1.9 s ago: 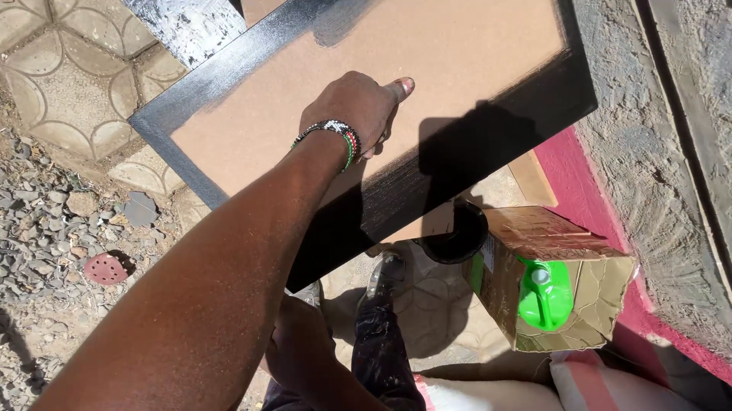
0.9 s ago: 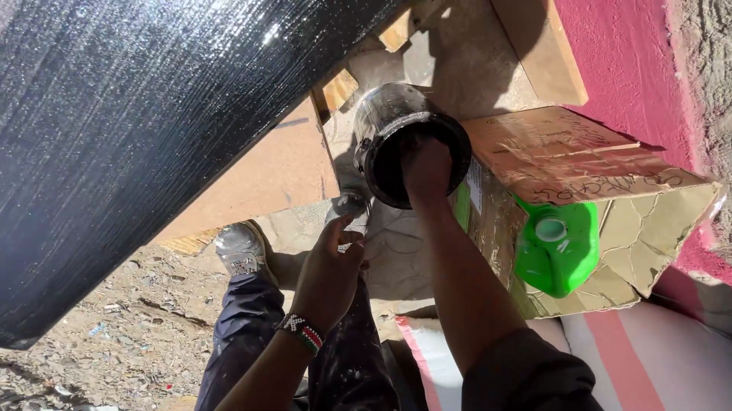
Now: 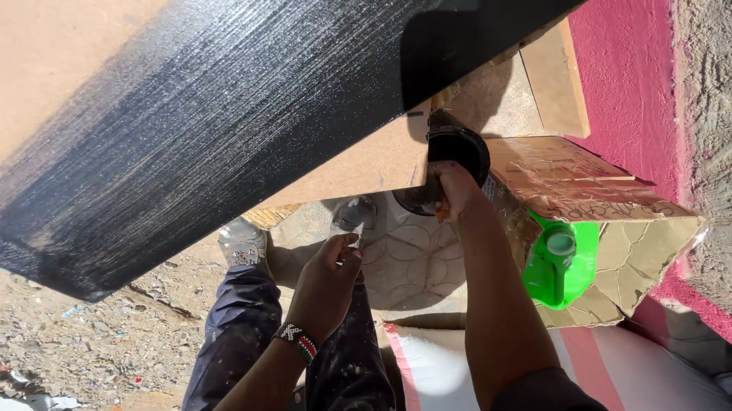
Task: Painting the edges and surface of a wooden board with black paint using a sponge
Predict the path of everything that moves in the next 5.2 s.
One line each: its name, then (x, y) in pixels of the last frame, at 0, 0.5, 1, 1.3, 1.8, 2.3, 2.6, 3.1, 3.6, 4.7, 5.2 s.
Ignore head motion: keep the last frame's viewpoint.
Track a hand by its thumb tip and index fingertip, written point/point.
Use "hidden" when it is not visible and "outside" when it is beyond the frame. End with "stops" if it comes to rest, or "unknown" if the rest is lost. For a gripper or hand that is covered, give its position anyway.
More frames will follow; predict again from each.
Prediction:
orange sponge soaked in black paint: (435, 196) (539, 109) (192, 20) outside outside (117, 72) outside outside outside hidden hidden
left hand: (357, 255)/(357, 241) outside outside outside outside outside outside outside outside (403, 237)/(385, 213) (396, 231)/(382, 213)
right hand: (426, 188)/(420, 190) (589, 89)/(544, 84) outside outside outside (124, 125)/(77, 96) outside (16, 282)/(16, 236) outside (423, 157)/(424, 166) (432, 170)/(428, 167)

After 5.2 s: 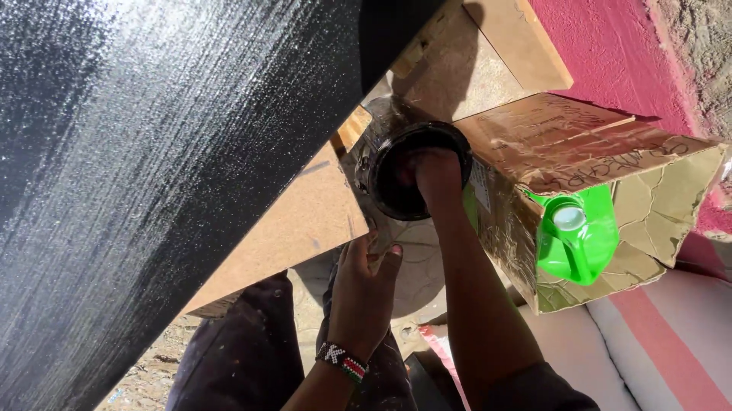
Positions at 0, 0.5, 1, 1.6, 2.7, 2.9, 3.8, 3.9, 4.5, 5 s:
orange sponge soaked in black paint: hidden (423, 198) (437, 196) hidden outside outside hidden outside outside hidden
left hand: (395, 251)/(377, 233) (392, 240)/(378, 237) (371, 245)/(380, 237) unknown
right hand: (422, 164)/(417, 162) (411, 179)/(405, 166) (443, 168)/(443, 174) unknown

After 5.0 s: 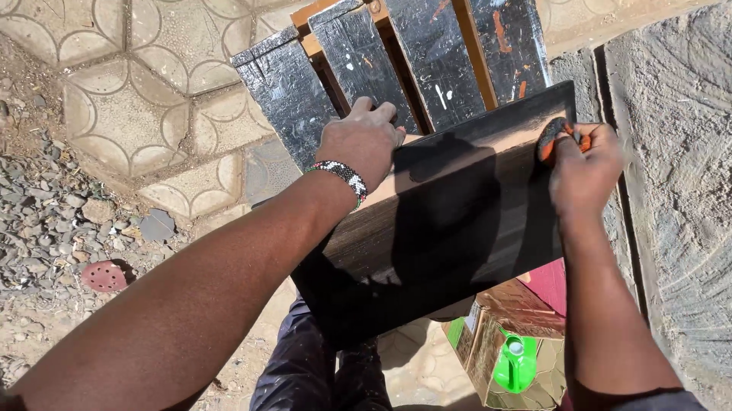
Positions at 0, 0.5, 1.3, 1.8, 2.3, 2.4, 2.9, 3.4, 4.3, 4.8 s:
orange sponge soaked in black paint: (558, 139) (294, 374) (402, 311) (432, 294) (440, 305) (442, 308) (500, 336) (466, 176) (412, 196) (551, 130)
left hand: (385, 140)/(391, 145) (399, 162)/(400, 165) (444, 318)/(441, 309) (430, 311)/(418, 327) (421, 308)/(414, 328) (417, 310)/(415, 323) (436, 367)/(427, 381) (358, 131)/(371, 134) (390, 136)/(394, 130) (397, 127)/(387, 142)
right hand: (559, 133)/(565, 132) (305, 368)/(296, 358) (437, 284)/(436, 284) (444, 290)/(441, 289) (447, 290)/(441, 293) (447, 289)/(440, 293) (507, 319)/(494, 323) (463, 180)/(465, 168) (416, 197)/(421, 186) (546, 129)/(550, 121)

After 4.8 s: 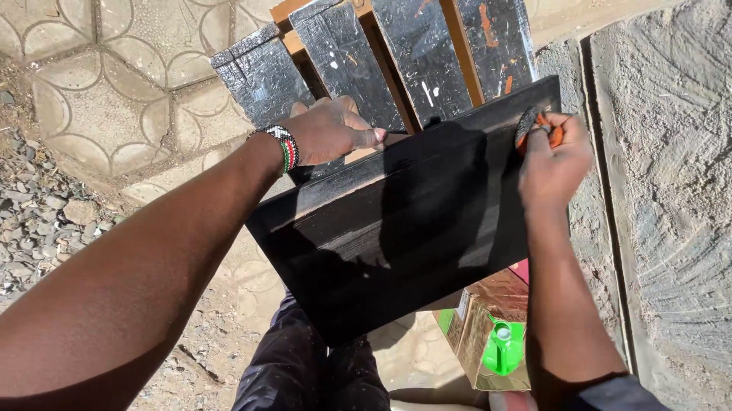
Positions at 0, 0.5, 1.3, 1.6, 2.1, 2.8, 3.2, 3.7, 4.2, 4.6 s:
orange sponge soaked in black paint: (535, 130) (585, 92) (573, 87) (503, 192) (409, 333) (413, 161) (240, 213) (379, 371) (434, 286) (432, 265)
left hand: (384, 131)/(375, 145) (384, 130)/(380, 149) (378, 130)/(358, 157) (386, 127)/(358, 152) (367, 225)/(349, 239) (279, 302)/(268, 282) (250, 304)/(265, 272) (393, 386)/(395, 378) (415, 329)/(407, 340) (411, 310)/(409, 321)
right hand: (531, 130)/(535, 121) (563, 100)/(564, 91) (569, 85)/(574, 77) (231, 269)/(240, 267) (412, 335)/(412, 320) (410, 157)/(405, 163) (251, 220)/(249, 213) (372, 358)/(369, 349) (437, 285)/(434, 281) (429, 262)/(430, 277)

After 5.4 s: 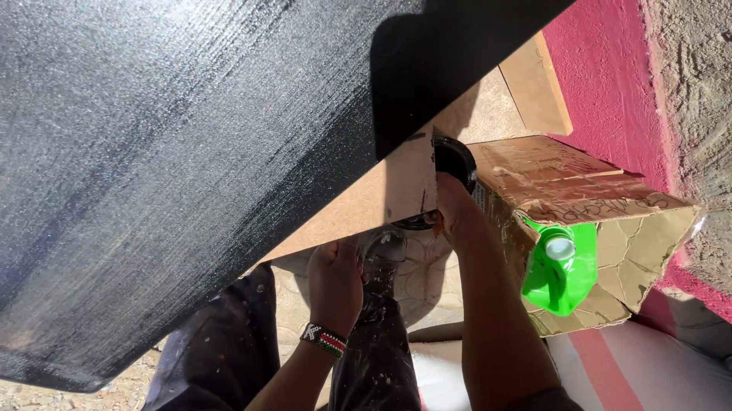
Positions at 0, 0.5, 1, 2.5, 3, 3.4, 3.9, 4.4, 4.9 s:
orange sponge soaked in black paint: (439, 219) (491, 255) (499, 125) (123, 335) outside (21, 379) hidden outside outside
left hand: (356, 238)/(360, 271) (373, 289)/(382, 300) (230, 401)/outside unknown
right hand: (417, 187)/(413, 194) (512, 227)/(480, 218) (555, 52)/(508, 42) (135, 353)/(138, 348) outside (50, 392)/(29, 396) unknown

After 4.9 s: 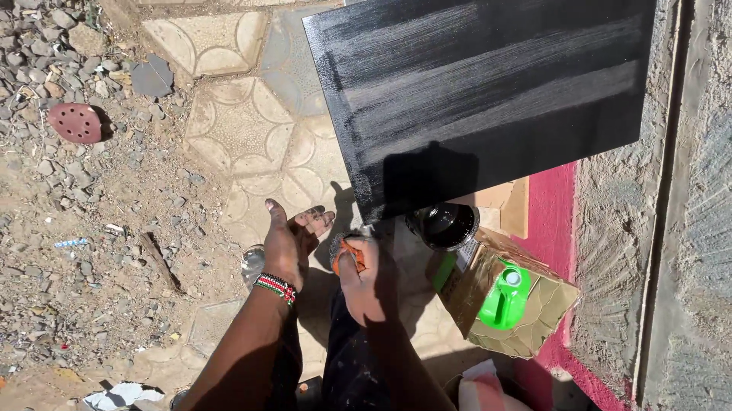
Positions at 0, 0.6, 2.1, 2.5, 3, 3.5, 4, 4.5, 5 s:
orange sponge soaked in black paint: (347, 255) (444, 263) (430, 231) (430, 232) (546, 242) (533, 106) (609, 99) (304, 193) (503, 132)
left hand: (280, 197)/(324, 206) (301, 214)/(336, 215) (428, 242)/(431, 248) (431, 246)/(433, 252) (441, 206)/(448, 229) (349, 150)/(367, 191) (347, 123)/(350, 123) (319, 93)/(324, 94) (329, 110)/(335, 107)
right hand: (351, 250)/(355, 241) (445, 259)/(450, 254) (433, 227)/(431, 219) (436, 224)/(440, 228) (562, 227)/(550, 219) (524, 110)/(529, 110) (595, 106)/(593, 106) (321, 183)/(322, 179) (497, 138)/(500, 141)

